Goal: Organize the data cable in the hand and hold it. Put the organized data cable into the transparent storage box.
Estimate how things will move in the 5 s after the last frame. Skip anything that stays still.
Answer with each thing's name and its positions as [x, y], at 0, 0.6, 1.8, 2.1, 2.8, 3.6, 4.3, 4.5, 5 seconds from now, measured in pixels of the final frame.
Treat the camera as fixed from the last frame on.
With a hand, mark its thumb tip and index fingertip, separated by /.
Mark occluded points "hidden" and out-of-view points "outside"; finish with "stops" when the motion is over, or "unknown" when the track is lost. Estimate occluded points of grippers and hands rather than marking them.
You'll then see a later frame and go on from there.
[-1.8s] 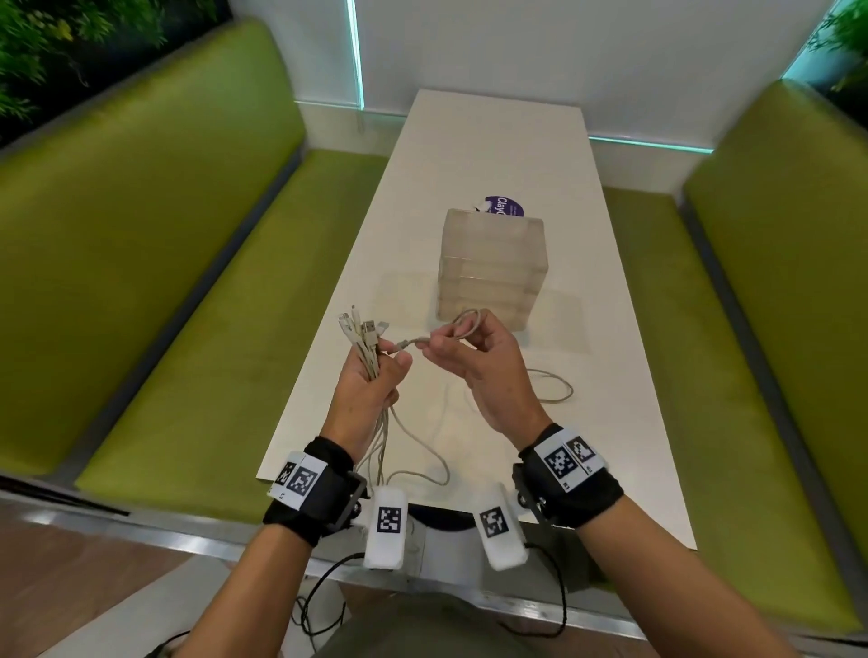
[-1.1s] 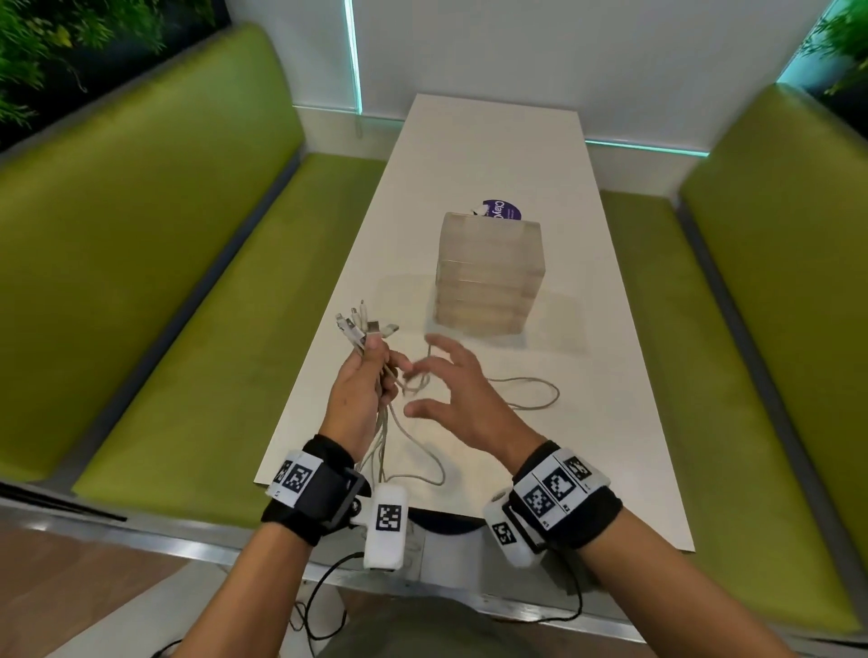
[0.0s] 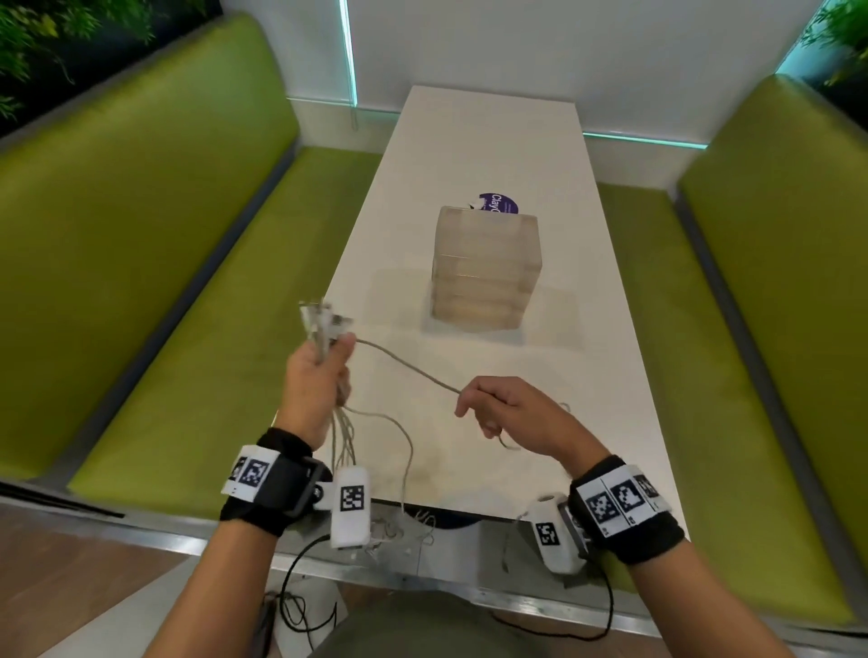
bundle of white data cables: [336, 387] [389, 394] [386, 391] [405, 363] [451, 375] [470, 394] [481, 383] [486, 384] [470, 395]
left hand: [350, 335]/[352, 340] [405, 363]/[410, 378] [398, 338]/[405, 361] [417, 323]/[426, 348] [469, 382]/[479, 371] [483, 385]/[482, 413] [489, 386]/[483, 420] [494, 392]/[494, 418] [479, 380]/[479, 404]
right hand: [465, 394]/[458, 416] [425, 413]/[423, 439] [415, 453]/[421, 435] [394, 452]/[380, 445] [438, 330]/[422, 349] [460, 294]/[493, 336] [475, 296]/[478, 293] [486, 284]/[483, 310] [495, 299]/[481, 314]

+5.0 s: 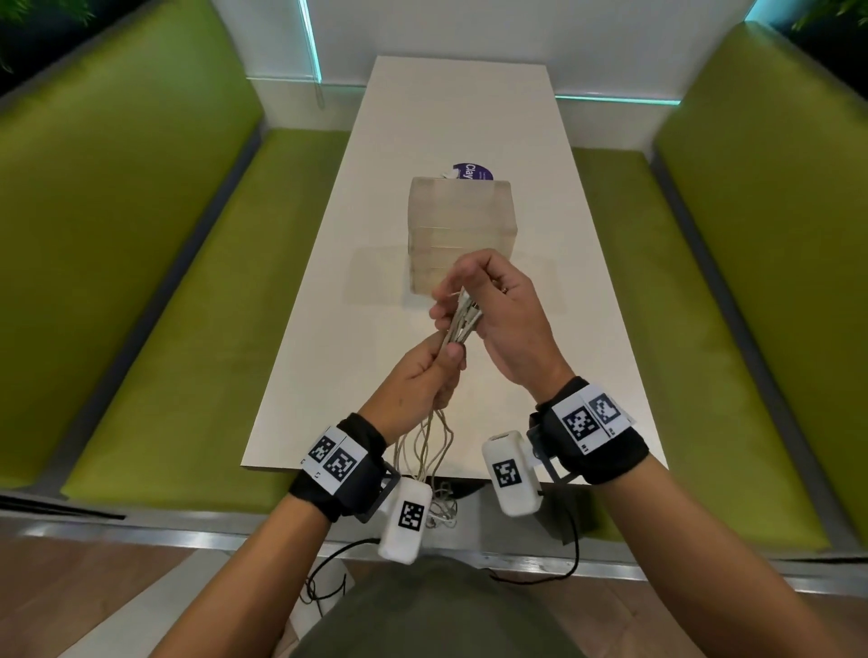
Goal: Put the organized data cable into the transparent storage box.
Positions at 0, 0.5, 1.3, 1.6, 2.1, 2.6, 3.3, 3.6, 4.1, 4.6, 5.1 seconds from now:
bundle of white data cables: [448, 360] [420, 366] [433, 363] [423, 345] [424, 365] [439, 388] [479, 319] [483, 316] [462, 380] [445, 419] [467, 429]
left hand: [456, 345]/[458, 369] [441, 338]/[435, 368] [455, 365]/[442, 376] [407, 295]/[437, 297] [400, 295]/[424, 318] [440, 296]/[449, 330] [493, 375]/[479, 399] [480, 391]/[466, 417] [436, 370]/[449, 423] [416, 335]/[465, 448] [480, 441]/[459, 461]
right hand: [464, 261]/[452, 278] [431, 323]/[432, 231] [471, 324]/[497, 347] [430, 329]/[438, 346] [408, 374]/[416, 386] [428, 368]/[429, 411] [461, 296]/[447, 313] [464, 303]/[458, 336] [465, 363]/[459, 369] [466, 419]/[471, 421] [461, 458]/[473, 459]

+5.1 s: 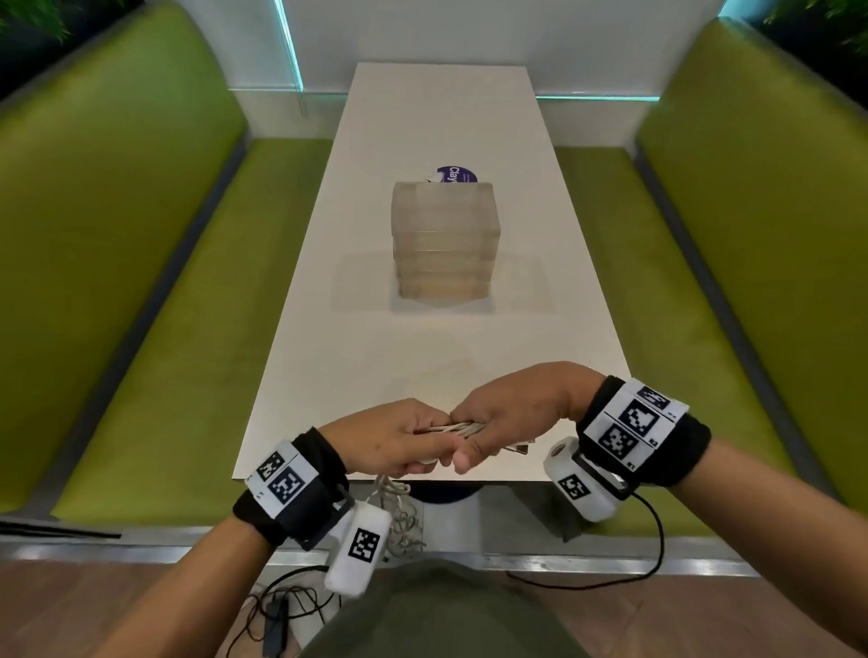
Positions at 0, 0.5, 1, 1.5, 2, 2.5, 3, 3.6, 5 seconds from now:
bundle of white data cables: [454, 431] [455, 409] [455, 252] [464, 269] [471, 222] [427, 233] [417, 279] [416, 292] [420, 332]
left hand: [467, 443]/[448, 464] [466, 421]/[444, 436] [485, 269]/[456, 290] [488, 272]/[463, 302] [449, 264]/[452, 301] [375, 213]/[419, 225] [427, 230]/[420, 217] [429, 235]/[427, 233] [441, 242]/[446, 288]
right hand: [449, 461]/[462, 461] [457, 433]/[476, 436] [456, 281]/[490, 295] [465, 298]/[484, 310] [495, 237]/[545, 242] [419, 264]/[420, 268] [403, 314]/[416, 324] [391, 323]/[389, 298] [397, 369]/[407, 404]

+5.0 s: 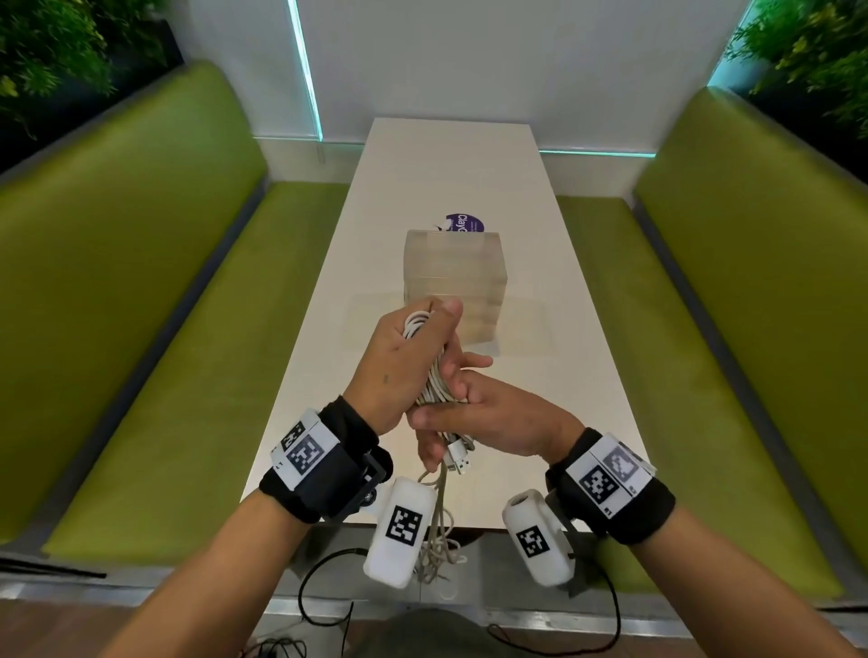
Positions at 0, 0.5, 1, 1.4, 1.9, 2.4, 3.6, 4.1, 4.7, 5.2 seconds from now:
bundle of white data cables: [434, 380] [483, 314] [501, 302] [469, 335] [465, 388] [464, 436] [473, 433] [484, 354] [494, 329] [434, 376]
left hand: [457, 297]/[460, 340] [491, 409]/[471, 367] [474, 395]/[465, 430] [468, 403]/[465, 432] [471, 410]/[478, 429] [474, 382]/[496, 442] [492, 457]/[490, 455] [430, 368]/[470, 416] [450, 386]/[471, 401] [407, 357]/[425, 350]
right hand: [410, 415]/[419, 449] [444, 332]/[454, 371] [473, 307]/[467, 343] [454, 366]/[455, 368] [468, 430]/[477, 421] [486, 427]/[486, 432] [473, 468]/[481, 460] [489, 378]/[508, 375] [479, 357]/[510, 362] [412, 417]/[420, 376]

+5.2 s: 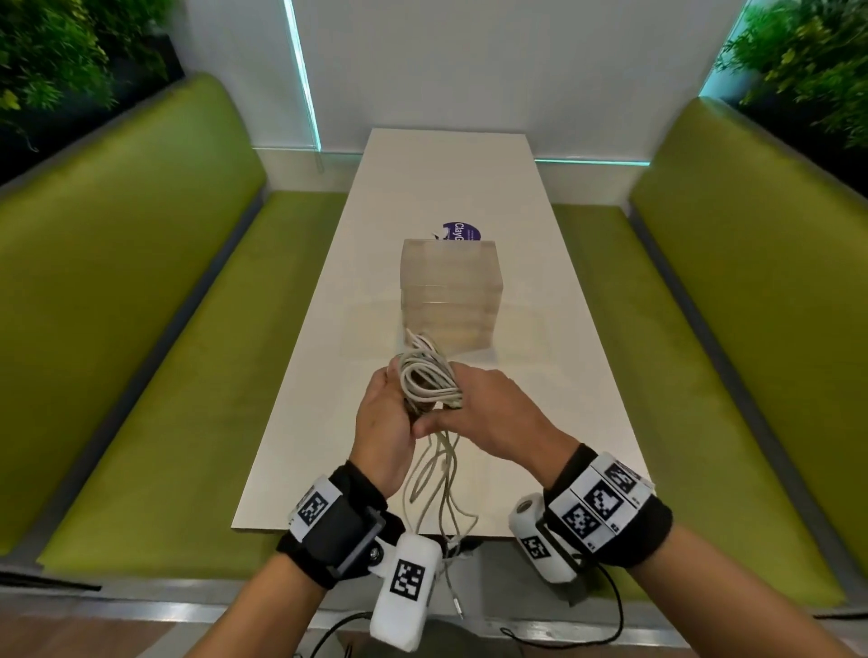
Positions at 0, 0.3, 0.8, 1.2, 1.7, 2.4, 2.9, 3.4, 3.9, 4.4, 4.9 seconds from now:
bundle of white data cables: [430, 384] [434, 383] [424, 399] [426, 393] [469, 337] [482, 335] [483, 334] [478, 334] [498, 322] [510, 319] [485, 313]
left hand: [403, 366]/[421, 358] [386, 343]/[418, 332] [438, 364]/[417, 360] [442, 357]/[422, 352] [449, 467]/[434, 368] [434, 388]/[443, 386] [434, 389]/[443, 378] [436, 377]/[444, 383] [408, 365]/[415, 375] [403, 355]/[413, 351] [493, 385]/[470, 329]
right hand: [408, 425]/[416, 384] [417, 420]/[430, 412] [414, 442]/[411, 443] [397, 433]/[412, 430] [440, 350]/[449, 376] [453, 333]/[460, 347] [453, 333]/[456, 341] [450, 335]/[455, 343] [470, 317]/[471, 325] [484, 320]/[486, 331] [457, 325]/[451, 331]

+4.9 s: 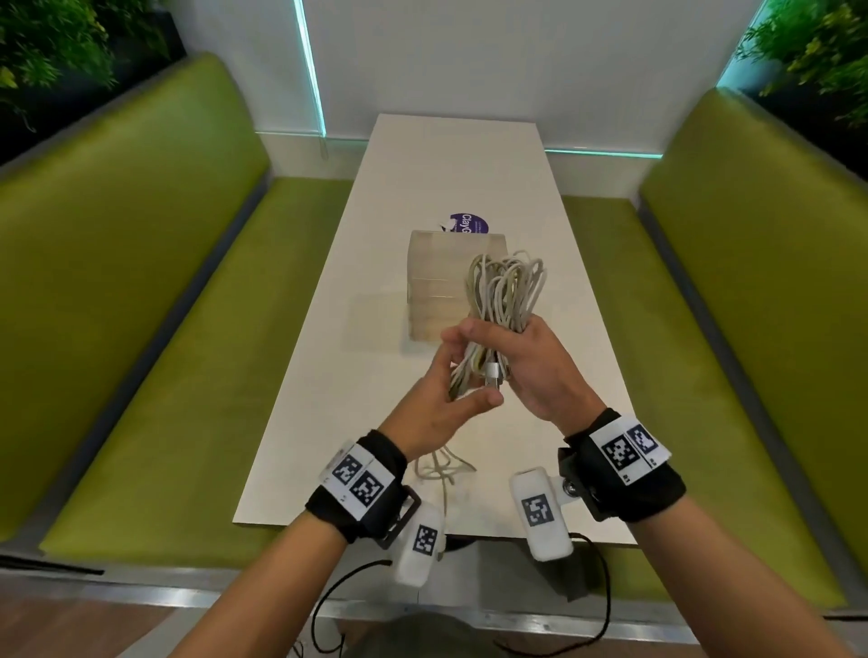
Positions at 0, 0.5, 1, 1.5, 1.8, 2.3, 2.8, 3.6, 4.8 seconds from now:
bundle of white data cables: [498, 312] [510, 305] [468, 392] [456, 442] [464, 426] [471, 433] [473, 406] [465, 346] [439, 350]
left hand: [504, 387]/[481, 328] [483, 398]/[472, 427] [477, 411]/[498, 424] [427, 355]/[489, 440] [479, 453]/[478, 446] [478, 462]/[477, 456] [472, 446]/[480, 416] [414, 322]/[443, 339] [453, 365]/[408, 290]
right hand: [468, 324]/[461, 330] [474, 326]/[495, 350] [490, 418]/[492, 408] [478, 418]/[473, 419] [478, 444]/[480, 426] [484, 467]/[494, 452] [496, 425]/[503, 421] [448, 375]/[457, 378] [426, 385]/[430, 388]

